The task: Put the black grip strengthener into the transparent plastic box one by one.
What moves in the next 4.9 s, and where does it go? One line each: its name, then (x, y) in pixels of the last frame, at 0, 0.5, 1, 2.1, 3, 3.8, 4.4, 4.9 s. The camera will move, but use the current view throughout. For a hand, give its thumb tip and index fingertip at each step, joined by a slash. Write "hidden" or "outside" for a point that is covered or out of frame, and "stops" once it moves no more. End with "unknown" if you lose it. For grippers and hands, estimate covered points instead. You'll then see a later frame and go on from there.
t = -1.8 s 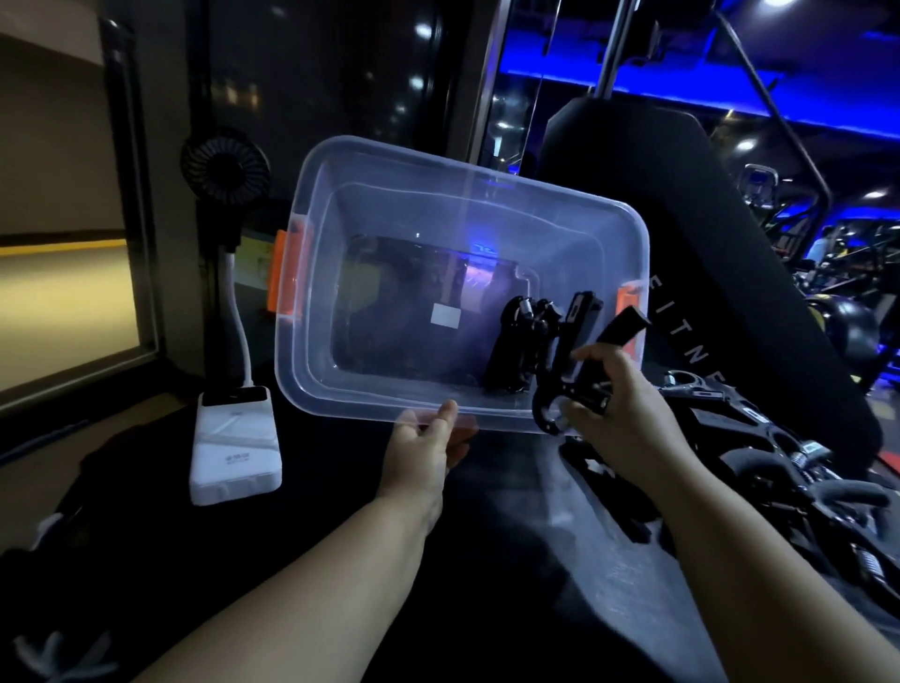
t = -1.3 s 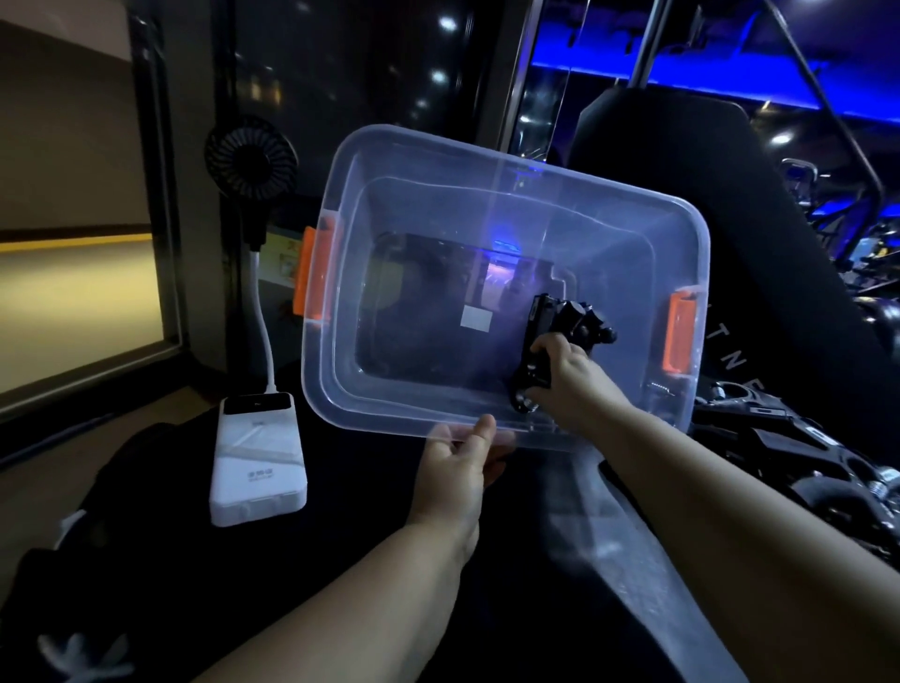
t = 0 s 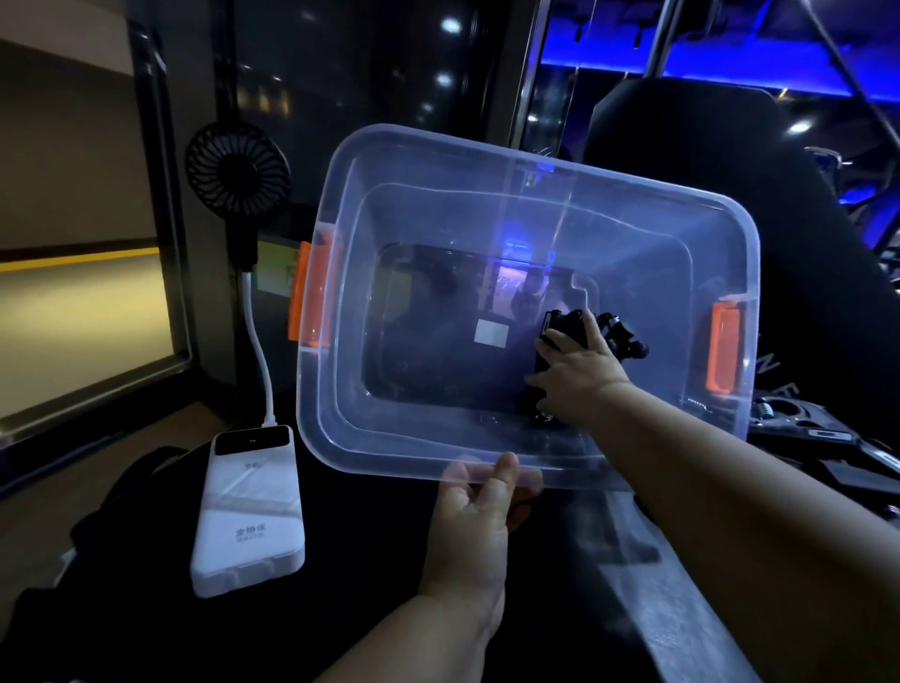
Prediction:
black grip strengthener: (713, 559) (713, 559) (713, 559) (713, 559) (701, 610) (771, 572) (748, 561) (757, 536)
right hand: (533, 392)/(524, 376) (537, 393)/(527, 369) (583, 403)/(580, 396) (690, 589)/(692, 531) (661, 616)/(680, 575) (764, 556)/(807, 552) (752, 560)/(757, 518) (768, 541)/(786, 505)

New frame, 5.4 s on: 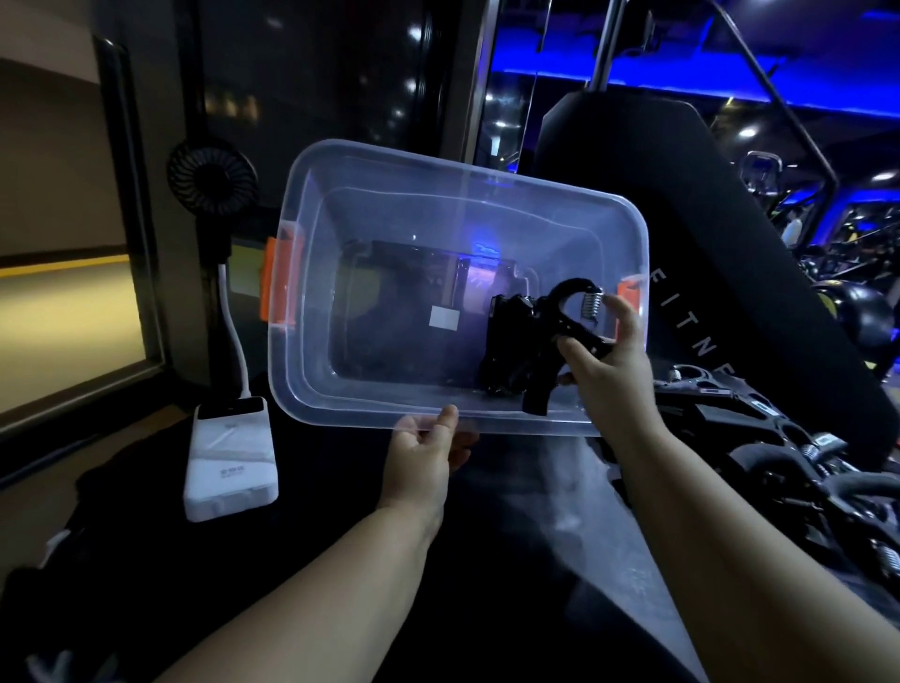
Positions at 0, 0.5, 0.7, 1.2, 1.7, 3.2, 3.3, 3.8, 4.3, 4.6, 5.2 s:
black grip strengthener: (555, 341) (492, 346) (491, 344) (496, 344) (490, 346) stops
black grip strengthener: hidden hidden hidden hidden hidden hidden hidden (762, 481) (762, 481) (762, 481) (735, 478)
left hand: (447, 404)/(445, 418) (450, 406)/(449, 422) (450, 407)/(450, 421) (452, 408)/(451, 421) (453, 408)/(452, 424) (455, 409)/(450, 423) (453, 408)/(451, 420) (449, 407)/(464, 422) stops
right hand: (563, 340)/(597, 295) (492, 340)/(490, 287) (490, 339)/(492, 291) (483, 355)/(494, 301) (463, 360)/(485, 295) (457, 358)/(485, 289) (460, 352)/(493, 292) (544, 408)/(577, 378) (684, 450)/(721, 423) (712, 442)/(796, 438) (685, 462)/(742, 425)

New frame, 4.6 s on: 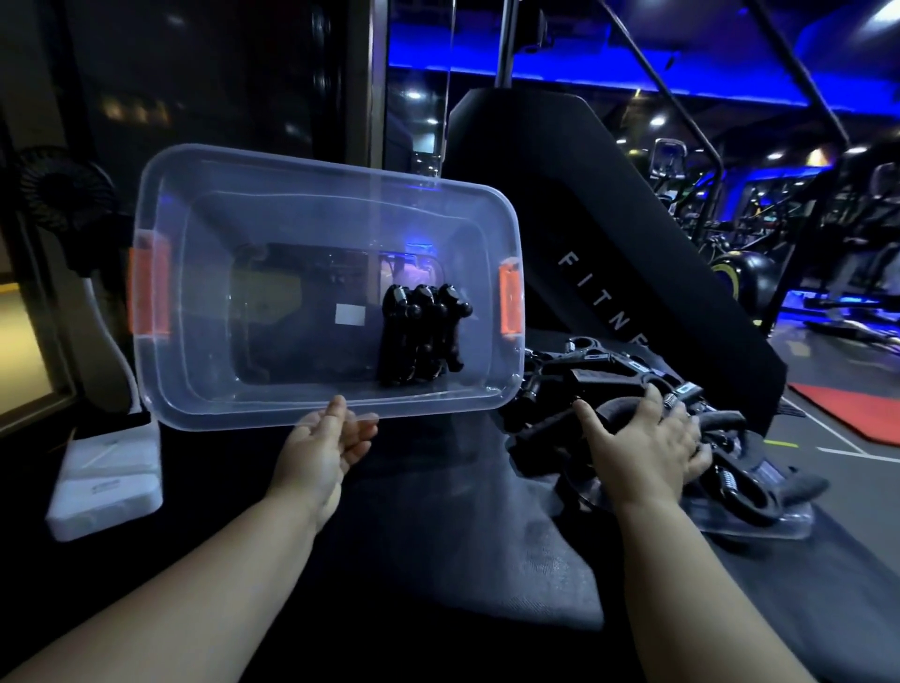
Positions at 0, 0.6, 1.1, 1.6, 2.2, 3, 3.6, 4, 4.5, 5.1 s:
black grip strengthener: (629, 430) (603, 429) (554, 439) (538, 440) (536, 423) (514, 420) (498, 412) (472, 362) (393, 333) (380, 333)
right hand: (582, 401)/(654, 388) (562, 421)/(608, 382) (546, 418)/(545, 420) (537, 415)/(545, 425) (548, 407)/(571, 428) (522, 442)/(531, 391) (497, 444)/(495, 399) (466, 412)/(461, 378) (380, 378)/(380, 339) (370, 366)/(371, 334)

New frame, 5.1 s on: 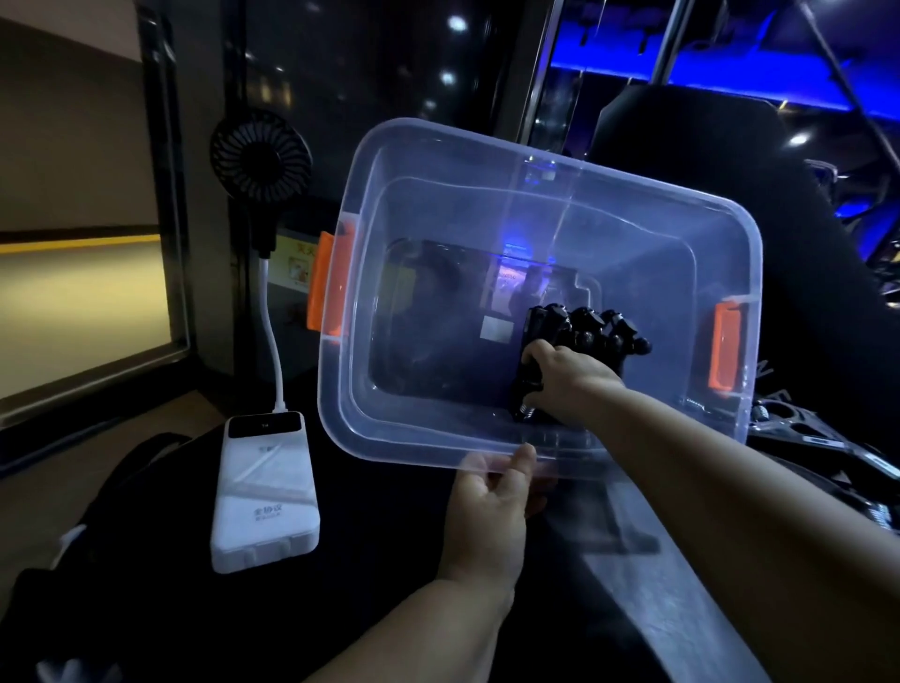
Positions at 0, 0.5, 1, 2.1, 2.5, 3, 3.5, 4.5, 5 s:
black grip strengthener: hidden hidden hidden hidden (840, 559) (849, 559) (842, 560) (820, 537) (813, 538)
right hand: (523, 396)/(525, 358) (511, 388)/(525, 337) (510, 396)/(505, 352) (679, 467)/(692, 443) (783, 541)/(824, 508) (789, 572)/(831, 518) (800, 554)/(866, 522) (832, 538)/outside (808, 560)/(877, 479)

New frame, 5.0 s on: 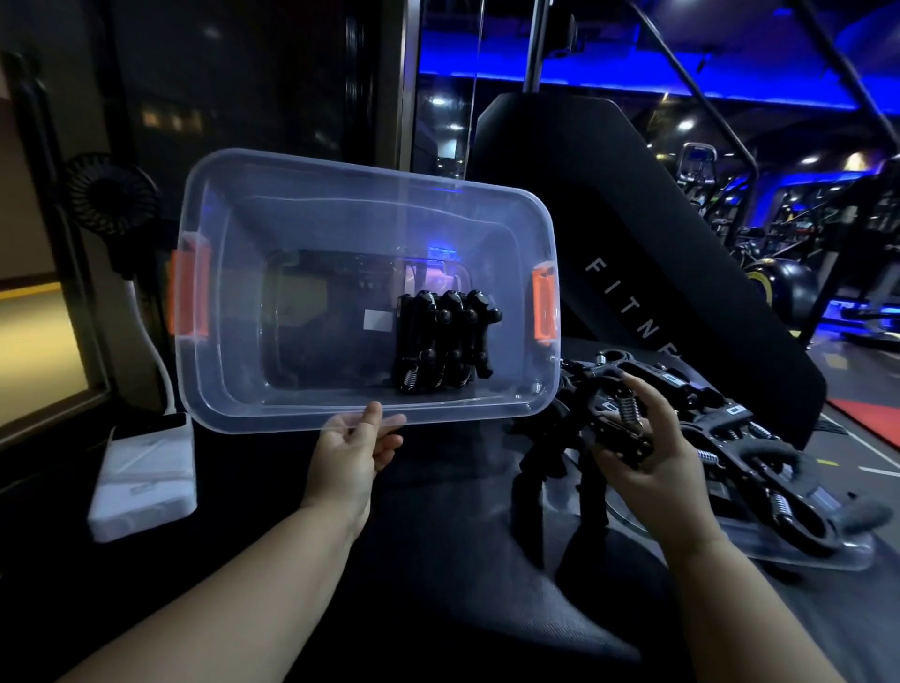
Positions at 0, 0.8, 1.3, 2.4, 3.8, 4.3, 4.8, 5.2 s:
black grip strengthener: (591, 434) (450, 329) (400, 342) stops
left hand: (374, 401)/(382, 409) (377, 407)/(371, 414) (378, 401)/(375, 418) (375, 400)/(372, 417) (378, 406)/(369, 424) (374, 403)/(370, 416) stops
right hand: (593, 452)/(618, 381) (454, 329)/(449, 273) (408, 336)/(396, 287) (394, 327)/(395, 288) (363, 355)/(391, 287) (412, 334)/(447, 299) (592, 398)/(595, 395) (532, 441)/(575, 397)

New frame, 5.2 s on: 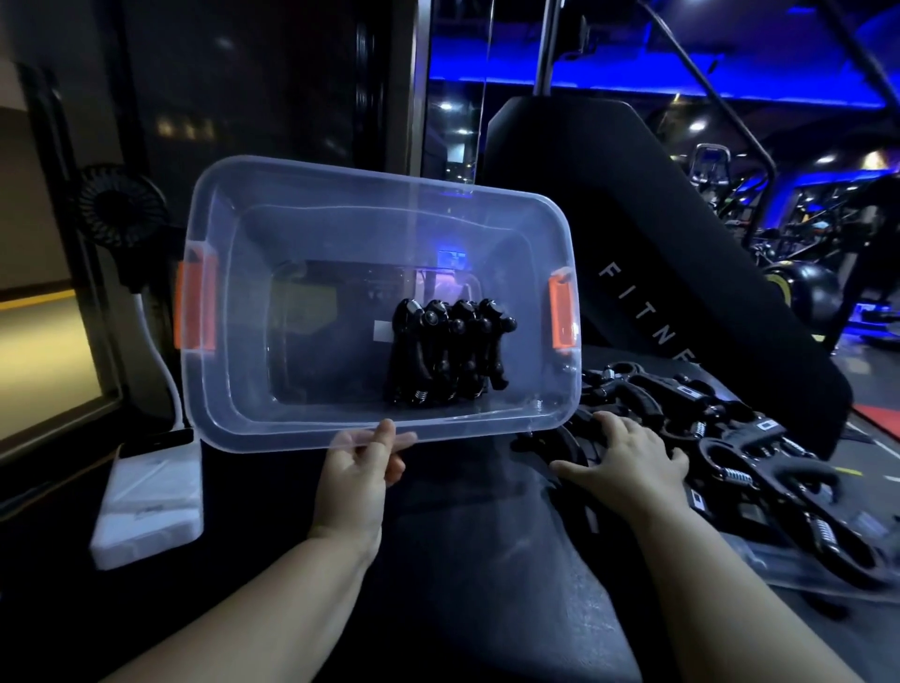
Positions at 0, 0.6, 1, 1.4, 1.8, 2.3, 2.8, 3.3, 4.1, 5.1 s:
black grip strengthener: (565, 451) (554, 463) (533, 470) (501, 494) (501, 498) (512, 475) (534, 463) (510, 458) stops
right hand: (552, 458)/(596, 411) (555, 486)/(580, 431) (545, 515)/(550, 449) (541, 539)/(518, 456) (546, 561)/(532, 453) (557, 502)/(543, 412) (565, 467)/(558, 385) (529, 435)/(501, 381) (487, 422)/(523, 398) (507, 493)/(503, 451)

